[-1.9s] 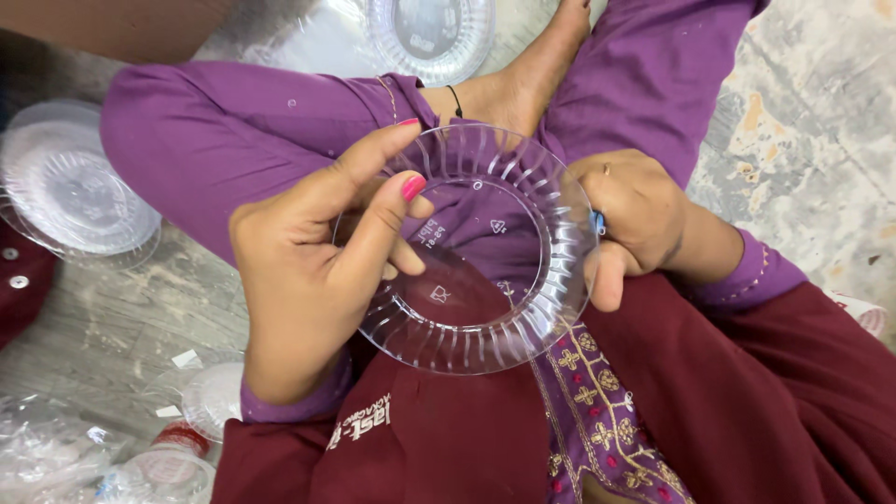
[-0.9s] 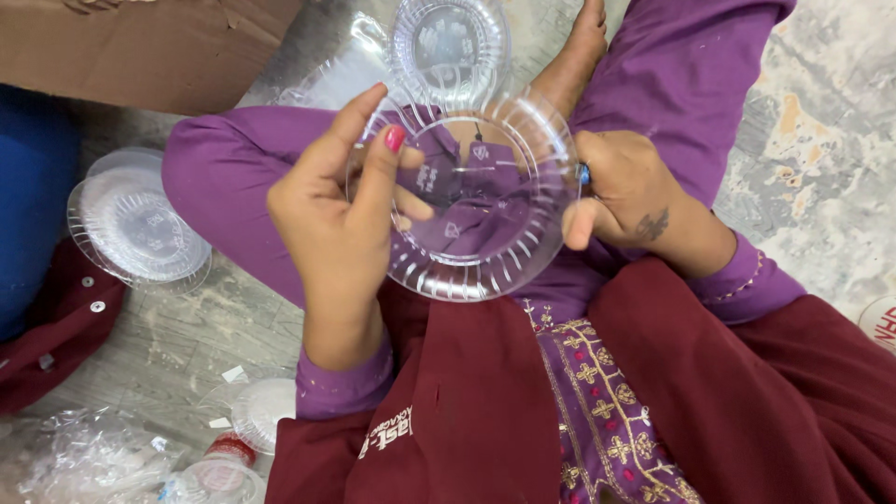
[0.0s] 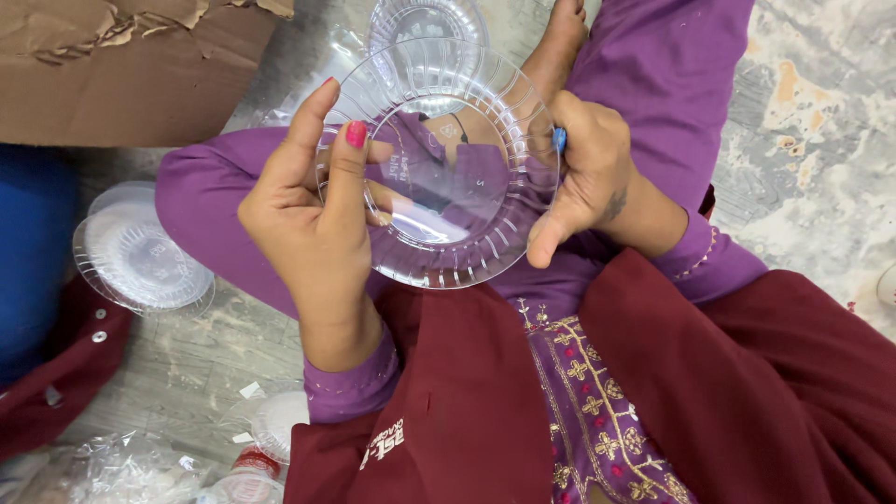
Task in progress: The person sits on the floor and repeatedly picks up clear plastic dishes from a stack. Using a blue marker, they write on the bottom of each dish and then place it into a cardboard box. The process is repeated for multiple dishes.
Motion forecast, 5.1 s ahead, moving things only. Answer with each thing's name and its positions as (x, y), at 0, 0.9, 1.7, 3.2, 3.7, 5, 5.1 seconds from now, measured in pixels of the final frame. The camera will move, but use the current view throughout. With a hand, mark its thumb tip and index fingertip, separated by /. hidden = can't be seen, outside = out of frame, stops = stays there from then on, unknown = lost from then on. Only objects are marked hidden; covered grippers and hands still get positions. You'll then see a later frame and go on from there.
blue pen-like cutter: (559, 139) outside outside outside outside outside outside
clear plastic dish: (438, 164) outside outside hidden hidden hidden hidden
left hand: (358, 131)/(329, 82) (365, 50)/(330, 30) outside outside outside outside outside
right hand: (537, 264)/(551, 138) outside outside outside outside outside outside

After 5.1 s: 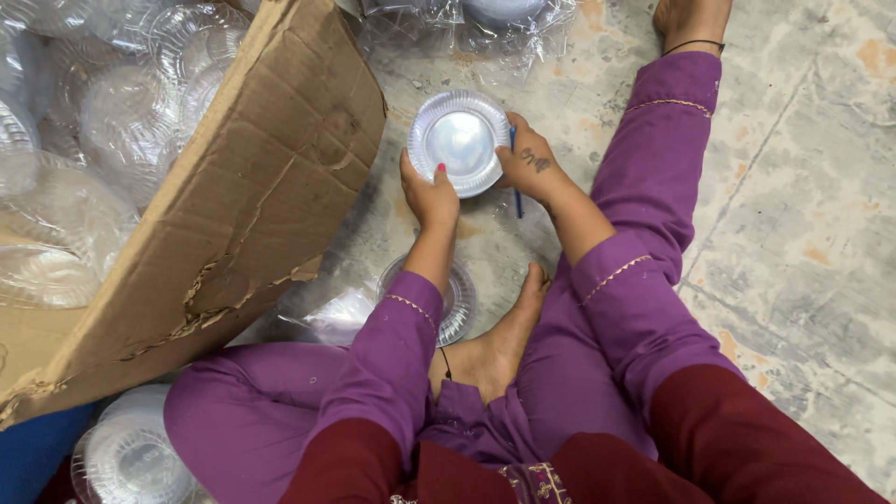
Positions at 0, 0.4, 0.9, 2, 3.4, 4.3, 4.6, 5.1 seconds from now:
blue pen-like cutter: (515, 171) (511, 126) (527, 136) (451, 319) (401, 389) (413, 380) (401, 388) (381, 401)
clear plastic dish: hidden hidden (432, 307) (408, 341) (377, 386) (381, 399) (407, 373) (393, 397)
left hand: (440, 166)/(400, 146) (456, 173)/(441, 116) (425, 199)/(406, 163) (364, 318)/(367, 295) (364, 378)/(359, 369) (362, 404)/(371, 393) (359, 424)/(370, 417) (373, 376)/(362, 366)
right hand: (497, 148)/(506, 117) (487, 135)/(507, 117) (496, 134)/(529, 120) (437, 325)/(446, 299) (399, 401)/(401, 381) (413, 386)/(413, 373) (456, 313)/(467, 313) (389, 411)/(390, 395)

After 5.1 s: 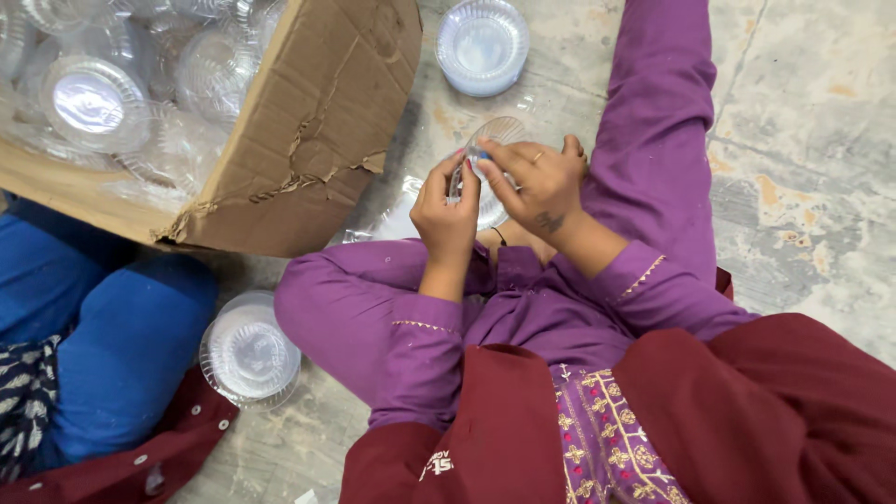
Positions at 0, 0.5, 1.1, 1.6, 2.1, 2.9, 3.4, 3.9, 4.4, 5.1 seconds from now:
blue pen-like cutter: (479, 153) (474, 167) (475, 164) (480, 162) (509, 185) (559, 226) (577, 266) (602, 289) (617, 305) (626, 313)
clear plastic dish: (487, 157) (501, 154) (483, 154) (482, 156) (483, 161) (518, 310) (533, 331) (553, 349) (554, 353) (543, 341)
left hand: (464, 165)/(455, 153) (471, 168)/(466, 150) (469, 169)/(465, 143) (471, 163)/(465, 142) (474, 161)/(466, 148) (538, 259)/(542, 258) (564, 277)/(554, 276) (585, 297)/(573, 291) (582, 295)/(573, 291) (546, 278)/(537, 285)
right hand: (486, 165)/(487, 142) (475, 178)/(478, 157) (478, 173)/(482, 159) (481, 168)/(486, 152) (508, 136)/(523, 141) (581, 240)/(565, 243) (646, 356)/(582, 277) (672, 382)/(613, 290) (666, 385)/(623, 293) (662, 379)/(622, 302)

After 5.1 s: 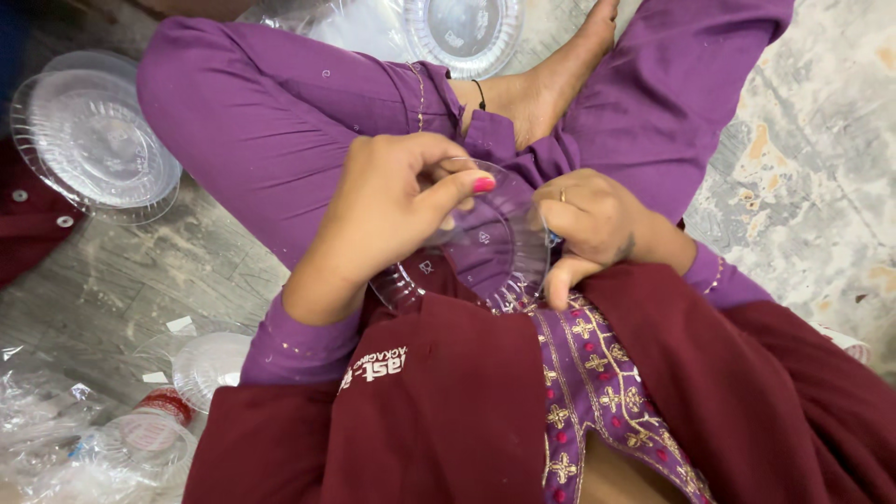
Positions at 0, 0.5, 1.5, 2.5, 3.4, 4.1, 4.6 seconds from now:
blue pen-like cutter: (553, 238) (536, 209) (518, 215) (508, 227) (515, 206) (530, 148) (525, 140)
clear plastic dish: (461, 244) (460, 244) (446, 240) (437, 240) (436, 218) (452, 159) (456, 158)
left hand: (488, 179)/(475, 182) (480, 178)/(467, 176) (441, 171)/(440, 176) (424, 171)/(421, 174) (412, 146)/(412, 152) (421, 90)/(423, 97) (431, 84)/(434, 96)
right hand: (558, 308)/(553, 226) (562, 308)/(533, 208) (529, 305)/(525, 211) (512, 300)/(510, 224) (513, 284)/(514, 206) (517, 185)/(521, 140) (513, 174)/(515, 134)

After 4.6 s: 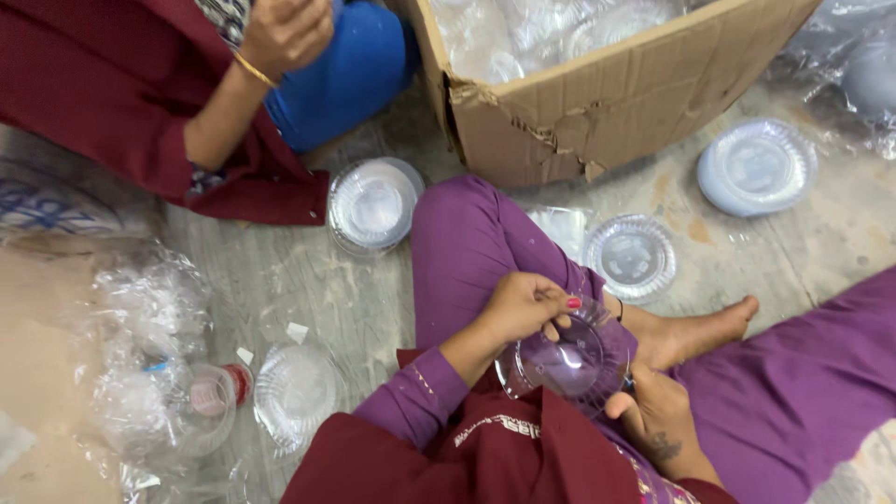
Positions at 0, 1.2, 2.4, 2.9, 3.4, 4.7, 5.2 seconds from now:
blue pen-like cutter: (629, 381) (618, 386) hidden (805, 315) (844, 242) (797, 247) (802, 222)
clear plastic dish: (563, 358) (559, 363) (602, 327) (728, 261) (821, 157) (758, 150) (758, 150)
left hand: (574, 298)/(570, 307) (557, 307)/(554, 315) (583, 260)/(586, 268) (672, 231)/(665, 220) (621, 249)/(614, 213) (603, 222)/(611, 212) (610, 212)/(611, 211)
right hand: (607, 401)/(620, 371) (610, 391)/(620, 387) (667, 370)/(655, 359) (785, 295)/(796, 309) (874, 179)/(855, 194) (795, 200)/(805, 194) (777, 201)/(818, 211)

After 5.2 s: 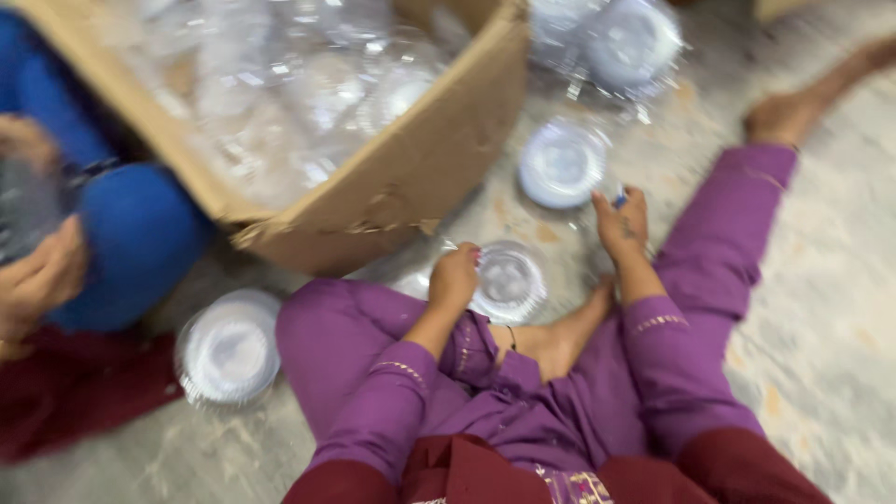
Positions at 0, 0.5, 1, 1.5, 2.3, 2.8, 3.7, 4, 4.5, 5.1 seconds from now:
blue pen-like cutter: (619, 200) (550, 268) (558, 248) (530, 290) (578, 241) (559, 299) (588, 272) (575, 274) (542, 287) (542, 293)
clear plastic dish: (504, 280) (498, 281) (496, 245) (490, 256) (512, 246) (488, 257) (533, 268) (533, 296) (509, 288) (485, 269)
left hand: (473, 253)/(474, 251) (460, 246)/(462, 249) (475, 256)/(477, 245) (446, 264)/(464, 241) (503, 263)/(472, 216) (450, 218)/(476, 210) (515, 271)/(520, 273) (544, 296)/(535, 290) (515, 262)/(528, 256) (492, 240)/(484, 252)
right hand: (594, 191)/(626, 186) (533, 246)/(527, 235) (543, 234)/(547, 228) (541, 249)/(527, 262) (555, 232)/(556, 227) (534, 287)/(513, 285) (558, 253)/(565, 240) (551, 266)/(566, 244) (511, 302)/(515, 248) (523, 301)/(514, 261)

